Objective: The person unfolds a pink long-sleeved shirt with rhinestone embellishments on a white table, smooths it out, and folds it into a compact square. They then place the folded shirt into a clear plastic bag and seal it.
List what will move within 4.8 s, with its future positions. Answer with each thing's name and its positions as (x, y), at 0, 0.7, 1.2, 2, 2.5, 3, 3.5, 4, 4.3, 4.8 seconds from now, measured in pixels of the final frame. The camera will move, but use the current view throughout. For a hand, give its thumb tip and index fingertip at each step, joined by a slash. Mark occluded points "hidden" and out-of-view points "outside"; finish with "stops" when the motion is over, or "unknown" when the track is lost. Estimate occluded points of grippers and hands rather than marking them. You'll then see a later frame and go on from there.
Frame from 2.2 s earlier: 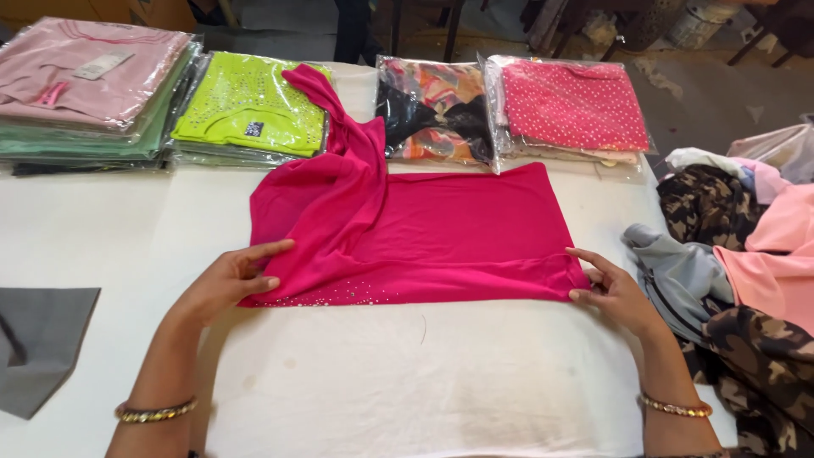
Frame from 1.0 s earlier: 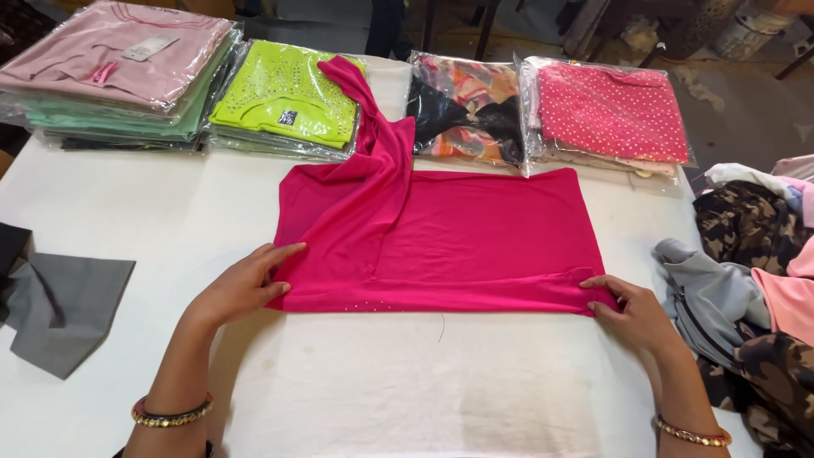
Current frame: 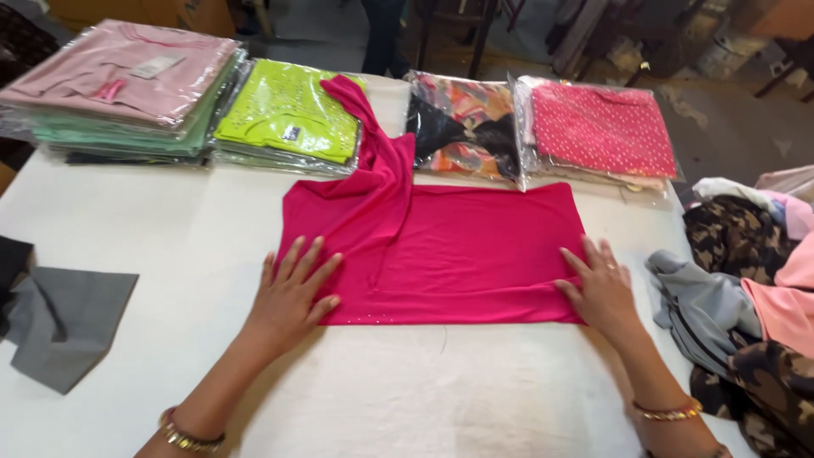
pink rhinestone long-sleeved shirt: (430, 252) (413, 247) (415, 244) (432, 251) (431, 251) (433, 254) (420, 250) stops
left hand: (337, 298)/(337, 251) (375, 305)/(382, 262) (353, 287)/(358, 239) (312, 309)/(318, 277) (314, 305)/(306, 285) (306, 303)/(310, 286) (286, 309)/(292, 298) (283, 311)/(281, 303) (305, 303)/(296, 294) (387, 323)/(392, 272)
right hand: (552, 280)/(559, 246) (394, 141)/(383, 112) (451, 131)/(429, 104) (526, 279)/(518, 266) (545, 229)/(546, 224) (563, 231)/(560, 217) (552, 286)/(542, 271) (560, 294)/(548, 287) (565, 286)/(549, 277) (506, 286)/(504, 247)

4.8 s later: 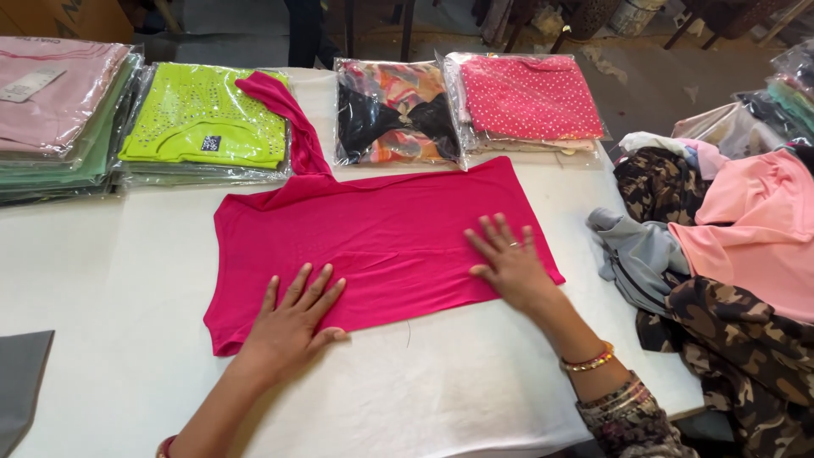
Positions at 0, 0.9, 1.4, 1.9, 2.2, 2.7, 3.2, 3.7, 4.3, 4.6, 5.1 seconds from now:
pink rhinestone long-sleeved shirt: (375, 252) (376, 238) (387, 248) (389, 254) (397, 247) (389, 260) (383, 260) (399, 257) (395, 259) (392, 260) (370, 263)
left hand: (351, 331)/(348, 277) (388, 298)/(390, 256) (271, 236)/(257, 215) (283, 186)/(270, 184) (281, 190)/(271, 187) (277, 245)/(269, 236) (268, 245)/(261, 241) (300, 211)/(293, 202) (352, 247)/(365, 235) (263, 248)/(283, 217) (275, 250)/(268, 236)
right hand: (466, 272)/(459, 233) (428, 296)/(416, 260) (504, 196)/(509, 168) (495, 167)/(492, 155) (511, 175)/(509, 172) (520, 211)/(516, 209) (497, 221)/(496, 210) (499, 218)/(504, 186) (495, 219)/(504, 190) (479, 218)/(481, 199) (350, 193)/(345, 177)

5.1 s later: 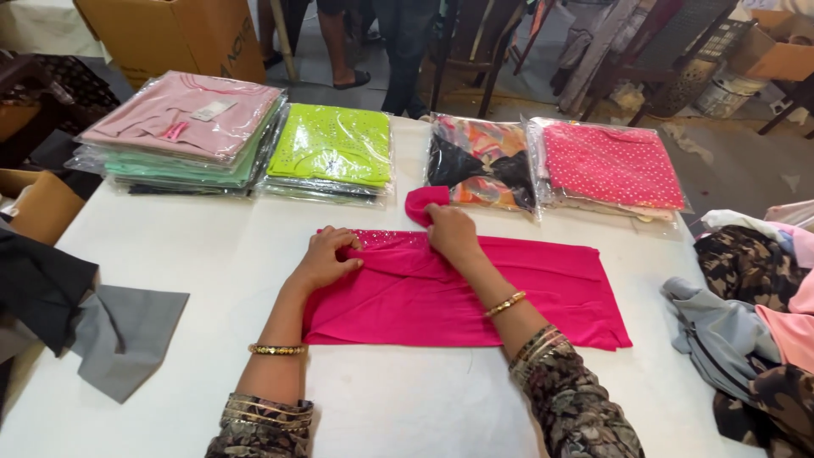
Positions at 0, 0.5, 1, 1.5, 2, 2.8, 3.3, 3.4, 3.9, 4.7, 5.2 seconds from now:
pink rhinestone long-sleeved shirt: (439, 290) (448, 289) (458, 292) (454, 289) (456, 291) (454, 292) (462, 294) (463, 294) (450, 296) (454, 293) (461, 296)
left hand: (359, 264)/(355, 251) (355, 261)/(353, 252) (359, 267)/(349, 257) (361, 266)/(352, 255) (357, 267)/(345, 257) (354, 264)/(348, 256) (355, 256)/(354, 246) (356, 254)/(355, 243) (353, 239)/(355, 226) (353, 234)/(356, 225) (451, 277)/(462, 247)
right hand: (430, 225)/(429, 210) (527, 304)/(524, 291) (521, 279)/(515, 252) (551, 294)/(549, 277) (572, 300)/(586, 294) (582, 311)/(595, 308) (602, 277)/(598, 272) (591, 262)/(588, 259) (570, 260)/(573, 256) (571, 248)/(575, 245) (495, 289)/(499, 252)

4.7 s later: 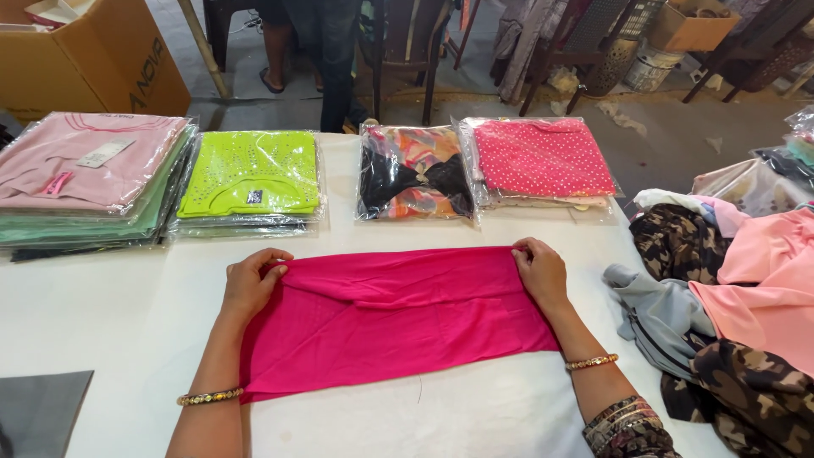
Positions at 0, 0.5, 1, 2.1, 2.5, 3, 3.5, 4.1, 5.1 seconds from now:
pink rhinestone long-sleeved shirt: (401, 314) (408, 317) (405, 312) (405, 313) (386, 318) (381, 320) (362, 318) stops
left hand: (284, 268)/(287, 258) (394, 300)/(401, 267) (372, 295)/(367, 259) (394, 321)/(385, 279) (497, 277)/(494, 256) (480, 273)/(488, 259) (465, 272)/(492, 269) (446, 275)/(459, 260) (497, 283)/(473, 248)
right hand: (513, 250)/(517, 245) (443, 303)/(442, 264) (449, 301)/(451, 260) (536, 273)/(554, 248) (523, 276)/(546, 254) (515, 280)/(531, 270) (506, 267)/(499, 259) (459, 300)/(458, 264) (497, 285)/(494, 265)

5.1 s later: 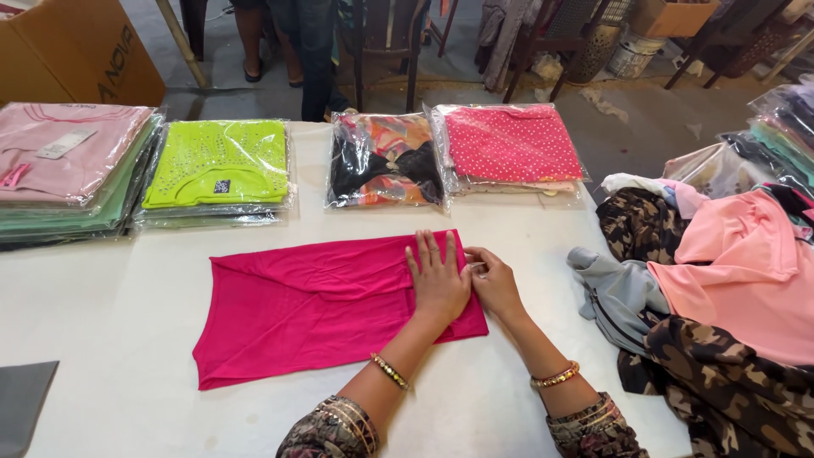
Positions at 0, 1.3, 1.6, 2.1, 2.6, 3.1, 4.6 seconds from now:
pink rhinestone long-sleeved shirt: (337, 305) (308, 304) (290, 304) (285, 314) (285, 313) (332, 304) (340, 303)
left hand: (467, 267)/(444, 233) (355, 266)/(368, 243) (318, 270)/(335, 245) (262, 317)/(273, 297) (298, 356)/(273, 310) (448, 336)/(463, 293) (473, 230)/(471, 221)
right hand: (467, 269)/(464, 250) (351, 291)/(347, 247) (316, 298)/(307, 258) (292, 280)/(289, 260) (263, 263)/(260, 245) (441, 221)/(424, 205) (495, 324)/(494, 316)

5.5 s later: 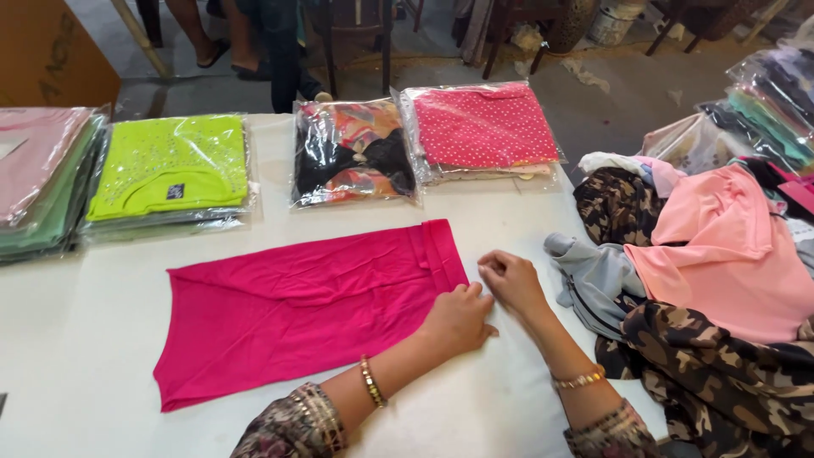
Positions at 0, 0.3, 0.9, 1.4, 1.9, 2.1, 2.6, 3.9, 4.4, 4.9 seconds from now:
pink rhinestone long-sleeved shirt: (312, 308) (309, 306) (285, 311) (228, 330) (230, 326) (234, 323) (270, 245) (339, 285) (334, 289) (327, 289)
left hand: (490, 325)/(483, 308) (467, 315)/(472, 304) (330, 342)/(347, 324) (162, 408)/(167, 385) (167, 377)/(137, 383) (172, 370)/(154, 375) (182, 202)/(165, 190) (279, 233)/(271, 210) (276, 274)/(268, 248) (294, 318)/(289, 284)
right hand: (481, 267)/(481, 261) (438, 226)/(442, 216) (344, 232)/(340, 235) (180, 276)/(177, 265) (175, 280)/(161, 268) (197, 255)/(171, 241) (352, 178)/(347, 164) (379, 220)/(383, 201) (381, 275)/(383, 242) (380, 336)/(377, 269)

